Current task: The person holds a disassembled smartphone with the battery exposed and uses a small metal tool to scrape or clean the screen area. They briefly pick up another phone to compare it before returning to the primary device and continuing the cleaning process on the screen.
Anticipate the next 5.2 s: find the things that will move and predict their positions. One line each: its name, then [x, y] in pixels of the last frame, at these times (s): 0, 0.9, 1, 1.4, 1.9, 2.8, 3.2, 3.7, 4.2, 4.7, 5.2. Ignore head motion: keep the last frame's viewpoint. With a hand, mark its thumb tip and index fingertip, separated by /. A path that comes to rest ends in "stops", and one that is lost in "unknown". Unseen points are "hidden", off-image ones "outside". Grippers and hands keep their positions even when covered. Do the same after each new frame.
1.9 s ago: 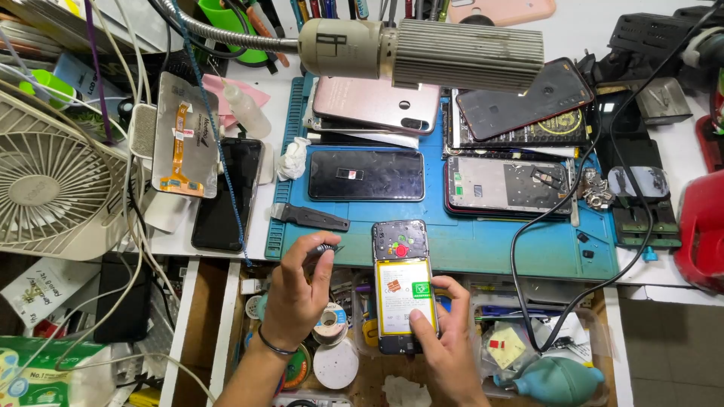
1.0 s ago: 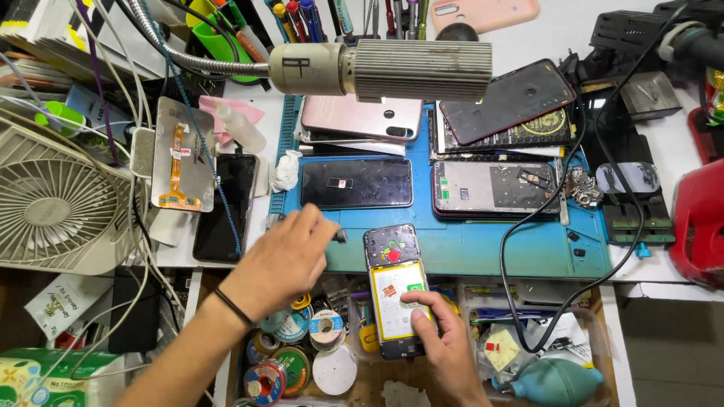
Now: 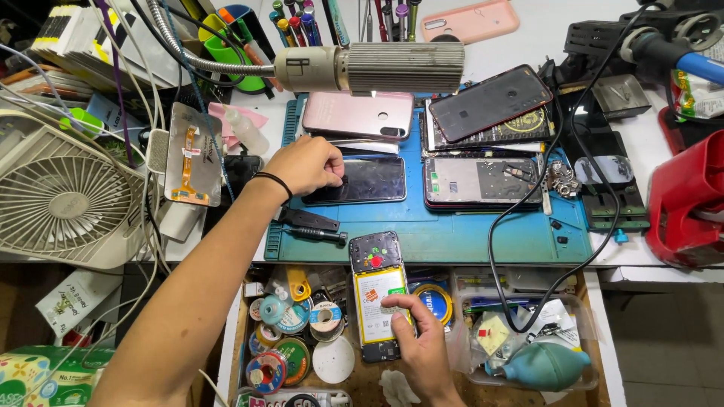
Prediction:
opened smartphone with yellow-edged battery and red sticker: [382, 296] [381, 296] [380, 296] [381, 295] [381, 293] [393, 287] stops
black Oppo smartphone without back cover: [354, 180] [355, 182] [353, 181] [351, 179] [347, 176] [324, 298] [332, 297] [322, 292] [321, 293] [317, 292] [309, 290]
small SIM card tray: [343, 180] [397, 214] stops
left hand: [339, 183]/[330, 184] [338, 208]/[345, 171] [336, 208]/[351, 162] [332, 214]/[346, 158] [329, 213]/[343, 150] [293, 313]/[346, 288] [302, 310]/[356, 289] [293, 306]/[341, 281] [292, 307]/[341, 283] [286, 306]/[335, 280] [274, 308]/[328, 281]
right hand: [393, 314]/[382, 309] [394, 313]/[384, 307] [395, 312]/[385, 306] [396, 311]/[385, 305] [396, 310]/[385, 305] [408, 304]/[397, 297] [407, 303]/[396, 299] [429, 297]/[395, 297] [428, 296]/[396, 296] [448, 294]/[397, 297] [461, 297]/[396, 296]

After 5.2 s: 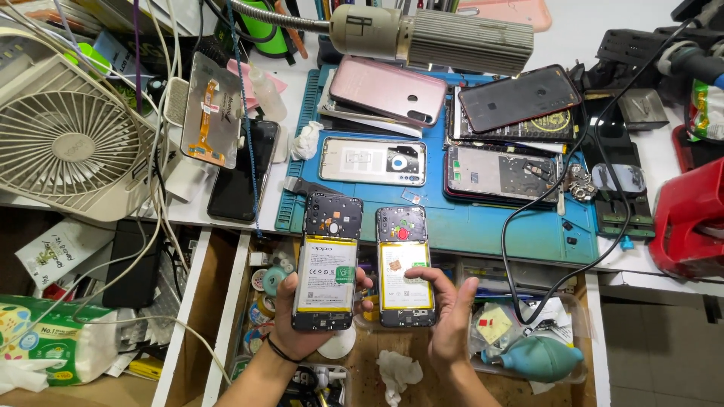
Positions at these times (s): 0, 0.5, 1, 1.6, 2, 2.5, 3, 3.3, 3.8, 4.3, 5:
black Oppo smartphone without back cover: [328, 261] [321, 264] [321, 265] [333, 272] [293, 244] [371, 142] [381, 157] [382, 159] [379, 161] stops
left hand: [294, 275]/[347, 254] [287, 276]/[344, 255] [287, 277]/[346, 256] [298, 285]/[357, 265] [269, 280]/[323, 224] [339, 179]/[355, 146] [354, 182]/[377, 146] [359, 185]/[373, 152] [357, 185]/[375, 146] [356, 190]/[377, 146] [320, 209]/[327, 209]
right hand: [477, 282]/[408, 277] [477, 282]/[409, 276] [477, 281]/[410, 277] [478, 282]/[410, 276] [479, 280]/[410, 278] [476, 280]/[409, 277] [476, 281]/[410, 279] [476, 280]/[411, 278] [478, 280]/[409, 277] [475, 281]/[408, 277] [463, 273]/[406, 273]

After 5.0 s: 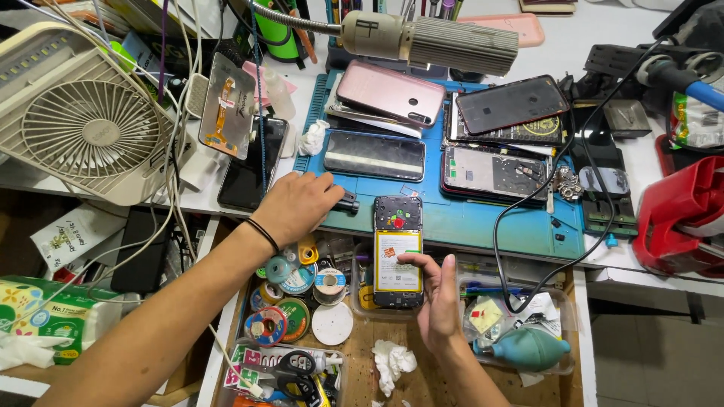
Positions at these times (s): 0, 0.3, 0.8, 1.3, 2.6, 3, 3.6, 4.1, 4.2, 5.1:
black precision screwdriver: [344, 203] [302, 167] [363, 211] [377, 209] [377, 212] [378, 212] [379, 214] [372, 206] [371, 205] [405, 215]
left hand: [322, 199]/[329, 198] [319, 190]/[290, 129] [370, 228]/[369, 198] [392, 222]/[381, 199] [402, 228]/[389, 180] [404, 229]/[397, 181] [403, 234]/[400, 186] [382, 217]/[401, 179] [384, 217]/[398, 181] [415, 224]/[433, 198]
right hand: [454, 258]/[401, 260] [446, 261]/[387, 263] stops

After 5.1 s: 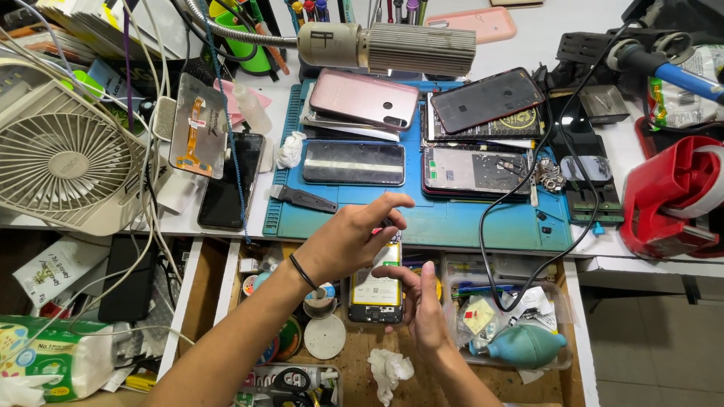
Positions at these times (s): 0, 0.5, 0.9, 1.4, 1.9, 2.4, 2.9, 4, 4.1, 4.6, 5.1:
black precision screwdriver: [382, 225] [400, 225] [399, 223] [401, 223] [400, 221] [398, 222] [392, 219] [306, 241] [310, 240] [305, 222] [299, 202]
left hand: [395, 232]/[410, 205] [437, 240]/[403, 211] [425, 240]/[411, 191] [432, 243]/[431, 186] [430, 236]/[421, 180] [427, 238]/[416, 183] [404, 223]/[430, 183] [314, 248]/[314, 227] [314, 250]/[321, 217] [298, 252]/[328, 222] [312, 218]/[315, 185]

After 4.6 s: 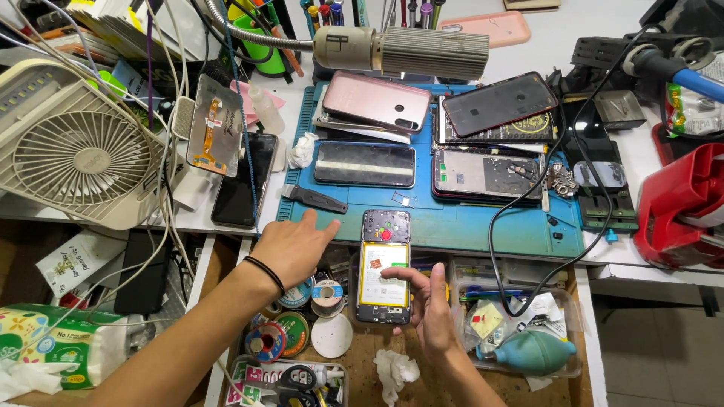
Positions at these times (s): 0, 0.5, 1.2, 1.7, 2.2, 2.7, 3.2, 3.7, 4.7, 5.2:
black precision screwdriver: [314, 220] [309, 201] [355, 222] [368, 220] [362, 225] [369, 227] [365, 219] [359, 217] [347, 212] [367, 226]
left hand: [307, 249]/[337, 221] [321, 217]/[326, 184] [367, 235]/[367, 203] [382, 234]/[373, 213] [383, 234]/[374, 207] [397, 235]/[383, 208] [387, 226]/[369, 202] [380, 226]/[371, 217] [355, 227]/[355, 210] [372, 237]/[379, 217]

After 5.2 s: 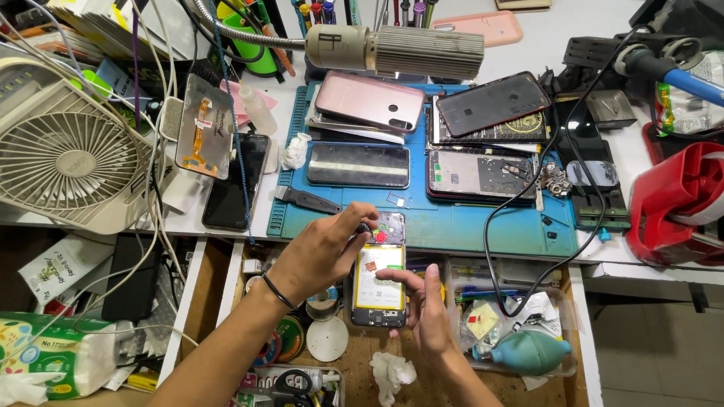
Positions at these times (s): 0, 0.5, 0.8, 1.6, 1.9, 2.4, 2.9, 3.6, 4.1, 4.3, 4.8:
black precision screwdriver: [362, 228] [374, 233] [368, 218] [374, 228] [372, 227] [374, 226] [370, 223] [284, 245] hidden hidden hidden
left hand: [367, 240]/[374, 219] [378, 251]/[395, 232] [397, 225]/[369, 209] [400, 238]/[396, 193] [399, 233]/[392, 188] [402, 235]/[400, 191] [368, 232]/[394, 201] [294, 247]/[282, 246] [287, 254]/[327, 219] [294, 249]/[328, 219] [269, 232]/[284, 238]

